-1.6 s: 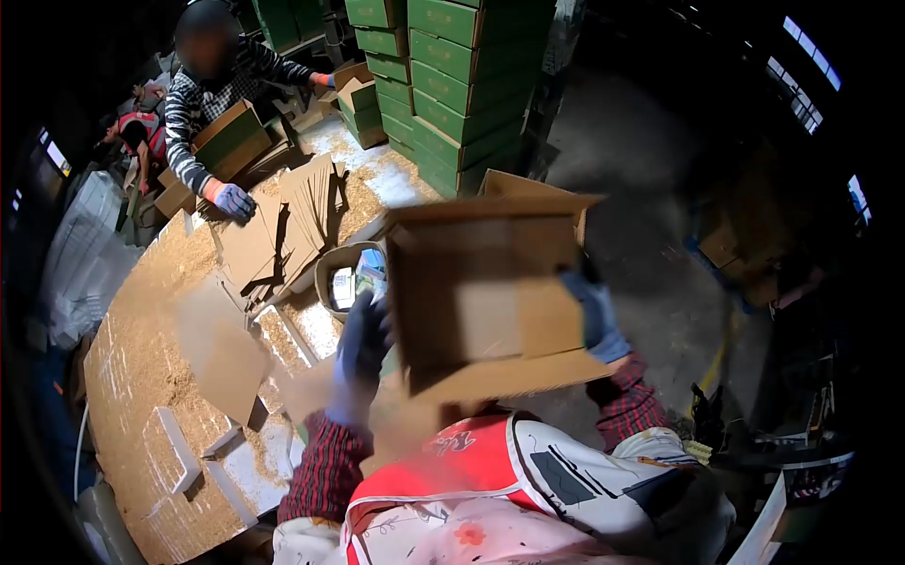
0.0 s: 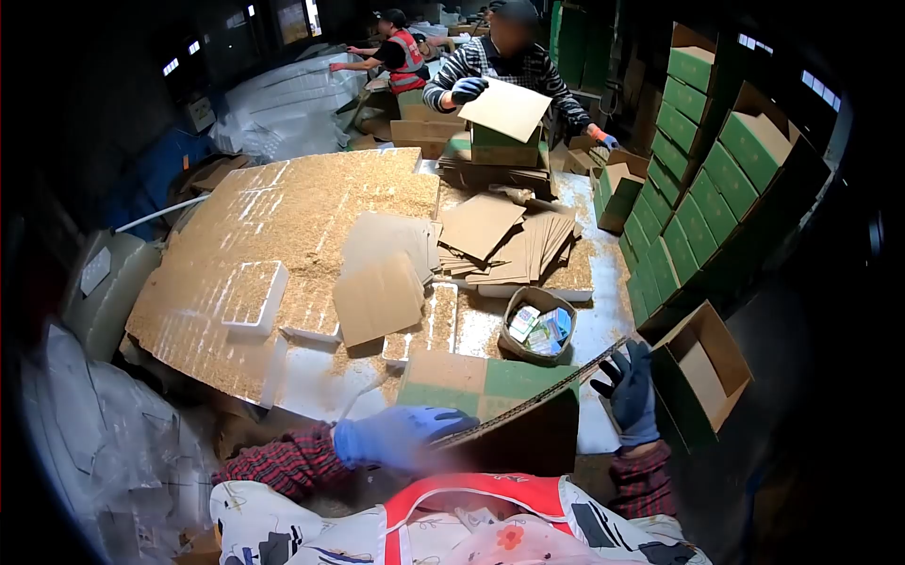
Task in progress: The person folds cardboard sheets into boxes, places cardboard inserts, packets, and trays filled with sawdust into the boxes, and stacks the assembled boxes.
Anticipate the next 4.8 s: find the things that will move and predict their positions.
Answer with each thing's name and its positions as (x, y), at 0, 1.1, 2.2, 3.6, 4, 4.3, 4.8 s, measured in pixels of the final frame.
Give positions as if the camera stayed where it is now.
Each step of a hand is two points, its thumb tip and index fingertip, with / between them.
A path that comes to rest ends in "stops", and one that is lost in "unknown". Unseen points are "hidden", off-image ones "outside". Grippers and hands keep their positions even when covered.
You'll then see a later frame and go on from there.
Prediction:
green cardboard box: (530, 412) (518, 400) (506, 430) (495, 423) (499, 414) (490, 402) (480, 390)
foam tray of sawdust: (423, 326) (423, 326) (432, 319) (480, 405) (486, 422) stops
cardboard insert sheet: (378, 298) (378, 298) (378, 298) (378, 298) (378, 298) (378, 298) (366, 284)
left hand: (447, 460)/(471, 418) (522, 390)/(536, 387) (395, 338)/(396, 329) (453, 350)/(457, 353) (457, 384)/(463, 371) (451, 388)/(460, 369) (402, 325)/(391, 289)
right hand: (629, 353)/(619, 344) (571, 426)/(594, 393) (564, 399)/(573, 390) (547, 366)/(546, 361) (549, 334)/(554, 330) (537, 332)/(539, 324) (558, 355)/(560, 335)

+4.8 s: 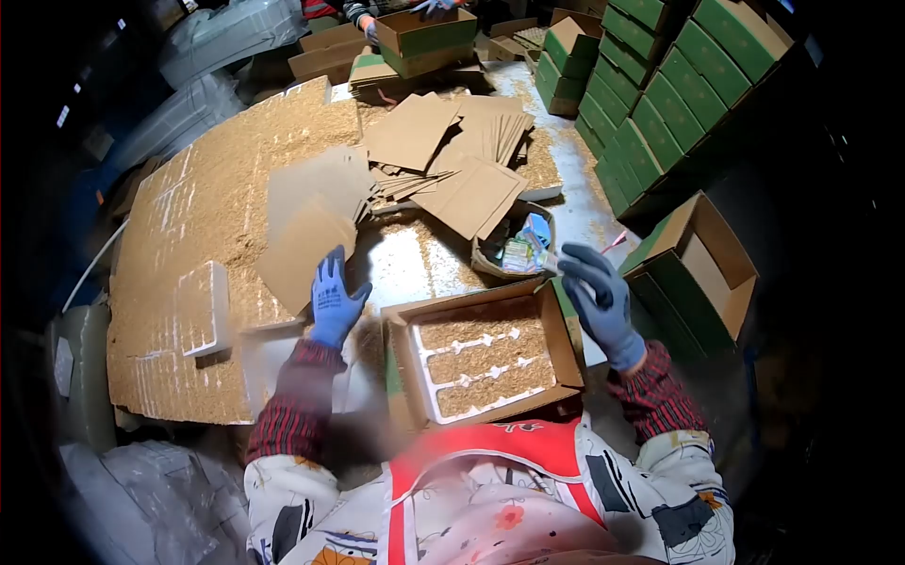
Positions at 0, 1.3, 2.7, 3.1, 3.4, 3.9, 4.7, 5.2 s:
green cardboard box: (481, 356) (489, 373) (781, 303) (719, 256) stops
green cardboard box: (451, 343) (451, 343) (451, 343) (451, 343) (451, 343) (460, 335) (458, 338) (456, 318)
cardboard insert sheet: (307, 254) (482, 367) (779, 324) (723, 260) hidden hidden hidden hidden
small tub of packets: (515, 242) (515, 242) (515, 242) (515, 242) (515, 242) (515, 242) (593, 223) (599, 214)
left hand: (363, 290)/(336, 254) (463, 404)/(464, 398) (667, 288)/(666, 251) (595, 304)/(585, 263) (450, 394)/(404, 364) (412, 371)/(374, 338) (404, 375)/(359, 345) (409, 403)/(386, 352)
right hand: (562, 292)/(559, 267) (513, 390)/(503, 375) (791, 356)/(792, 344) (737, 323)/(729, 313) (597, 373)/(596, 369) (541, 352)/(544, 346) (567, 269)/(587, 248) (558, 322)/(551, 315)

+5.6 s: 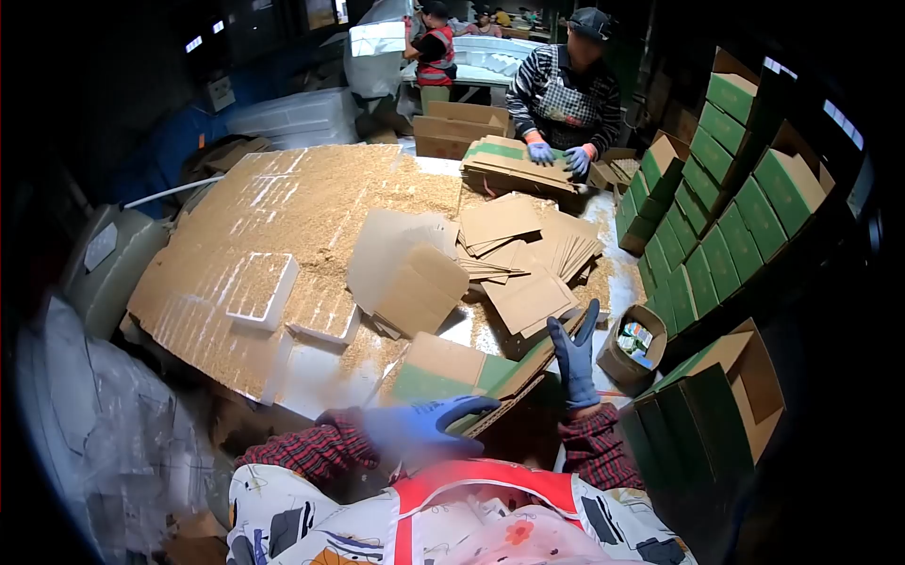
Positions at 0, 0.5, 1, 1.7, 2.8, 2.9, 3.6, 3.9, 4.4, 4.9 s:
green cardboard box: (530, 374) (525, 387) (491, 387) (479, 392) (483, 420) (486, 420) (485, 408) (462, 415) stops
foam tray of sawdust: (325, 308) (325, 308) (325, 308) (325, 308) (324, 300) (319, 308) (424, 400) (460, 392) (468, 414) (468, 414)
cardboard insert sheet: (421, 291) (421, 291) (421, 291) (421, 291) (421, 291) (421, 291) (421, 291) (421, 291) (421, 291) (438, 284)
small tub of packets: (632, 346) (632, 346) (632, 346) (632, 346) (632, 346) (632, 346) (632, 346) (632, 346) (629, 344) (590, 356)
left hand: (472, 441)/(492, 398) (490, 421)/(499, 383) (457, 343)/(453, 316) (409, 424)/(438, 398) (317, 312)/(319, 316) (311, 323)/(314, 328) (342, 406)/(357, 387) (400, 386)/(405, 384) (427, 419)/(417, 376) (506, 301)/(493, 306)
right hand: (564, 323)/(594, 301) (553, 312)/(585, 288) (525, 390)/(523, 365) (563, 384)/(555, 367) (521, 382)/(537, 371) (526, 383)/(541, 371) (525, 373)/(530, 364) (527, 376)/(526, 365) (593, 347)/(603, 342) (598, 342)/(604, 342)

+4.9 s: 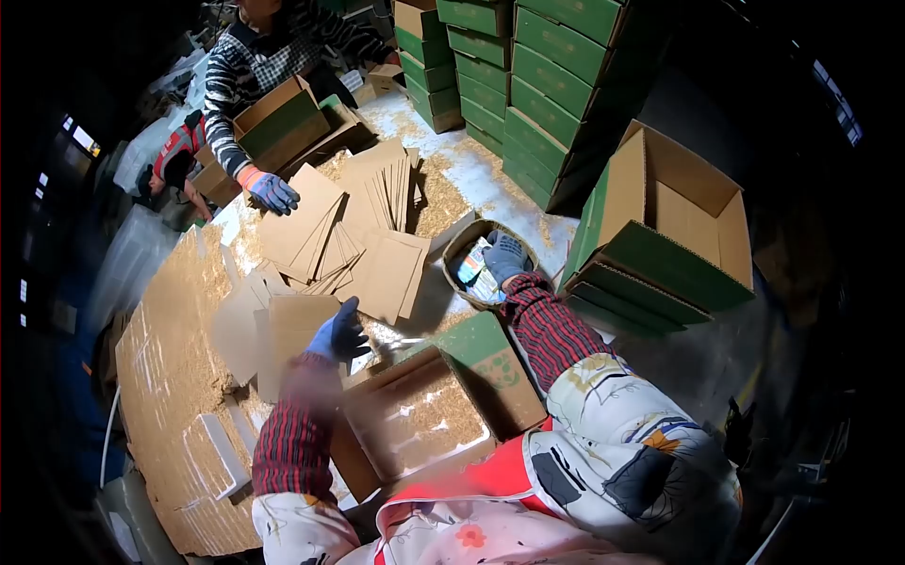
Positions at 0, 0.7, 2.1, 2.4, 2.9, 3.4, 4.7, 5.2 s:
green cardboard box: (417, 421) (417, 421) (486, 401) (819, 232) (673, 204) stops
green cardboard box: (488, 367) (488, 367) (488, 367) (488, 367) (488, 367) (425, 412) (364, 458) (378, 423)
cardboard insert sheet: (301, 333) (339, 295) (490, 397) (798, 217) (675, 170) hidden hidden hidden
left hand: (359, 304)/(358, 309) (311, 355)/(306, 343) (383, 410)/(377, 379) (614, 280)/(586, 210) (526, 313)/(492, 280) (381, 458)/(349, 465) (308, 475)/(288, 449) (407, 424)/(411, 406)
right hand: (483, 248)/(490, 242) (464, 382)/(455, 365) (562, 400)/(583, 332) (835, 299)/(835, 271) (723, 242)/(707, 235) (493, 377)/(494, 367) (426, 413)/(412, 373) (459, 425)/(440, 369)

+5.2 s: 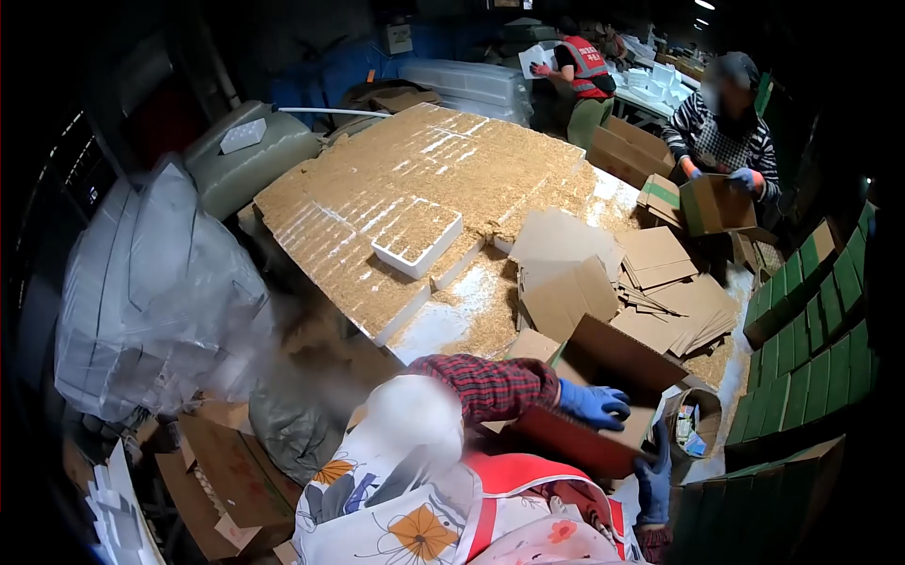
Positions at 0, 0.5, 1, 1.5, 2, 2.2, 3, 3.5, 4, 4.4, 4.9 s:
green cardboard box: (601, 400) (589, 379) (579, 422) (577, 430) (568, 415) (597, 436) (585, 412) (573, 411) (573, 411) (580, 417) (578, 404)
foam tray of sawdust: (417, 236) (417, 236) (418, 237) (423, 232) (503, 301) (560, 396) (564, 420) (564, 420) (564, 420) (564, 420) hidden
cardboard insert sheet: (571, 297) (571, 297) (571, 297) (571, 297) (571, 297) (571, 297) (571, 297) (576, 302) (596, 256) (633, 363) (579, 413)
left hand: (619, 422)/(623, 419) (549, 319)/(567, 323) (392, 251)/(400, 261) (393, 237)/(405, 248) (442, 286)/(465, 295) (497, 353)/(512, 350) (561, 407)/(552, 389) (546, 305)/(541, 278) (557, 261)/(557, 251) (573, 370)/(598, 365) (556, 392)/(568, 383)
right hand: (632, 460)/(660, 427) (681, 424)/(677, 394) (627, 407)/(632, 404) (629, 411)/(633, 409) (633, 397)/(640, 397) (641, 394)/(634, 393) (692, 410)/(689, 414) (707, 416)/(714, 432) (724, 433)/(722, 433) (648, 442)/(665, 426) (616, 434)/(625, 422)

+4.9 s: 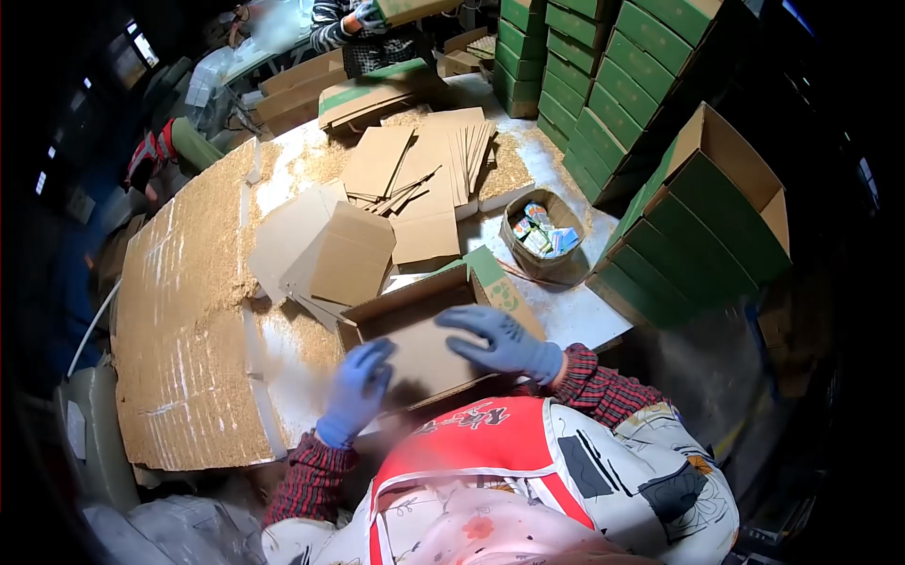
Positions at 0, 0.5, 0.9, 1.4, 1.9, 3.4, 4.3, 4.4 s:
green cardboard box: (421, 342) (431, 343) (682, 256) (748, 164) (740, 168) stops
green cardboard box: (498, 290) (498, 290) (498, 290) (498, 290) (498, 290) (438, 343) (395, 344) (375, 336)
cardboard insert sheet: (424, 356) (433, 352) (661, 227) (744, 159) hidden hidden hidden hidden
left hand: (382, 372)/(383, 354) (385, 351)/(367, 337) (530, 229)/(540, 192) (671, 205)/(668, 167) (510, 327)/(497, 293) (389, 382)/(375, 342) (392, 424)/(393, 386) (345, 393)/(335, 352)
right hand: (465, 344)/(462, 325) (464, 323)/(478, 294) (771, 268)/(790, 237) (777, 214)/(771, 211) (612, 335)/(618, 332) (492, 272)/(501, 237) (450, 300)/(453, 282) (453, 286)/(439, 279)

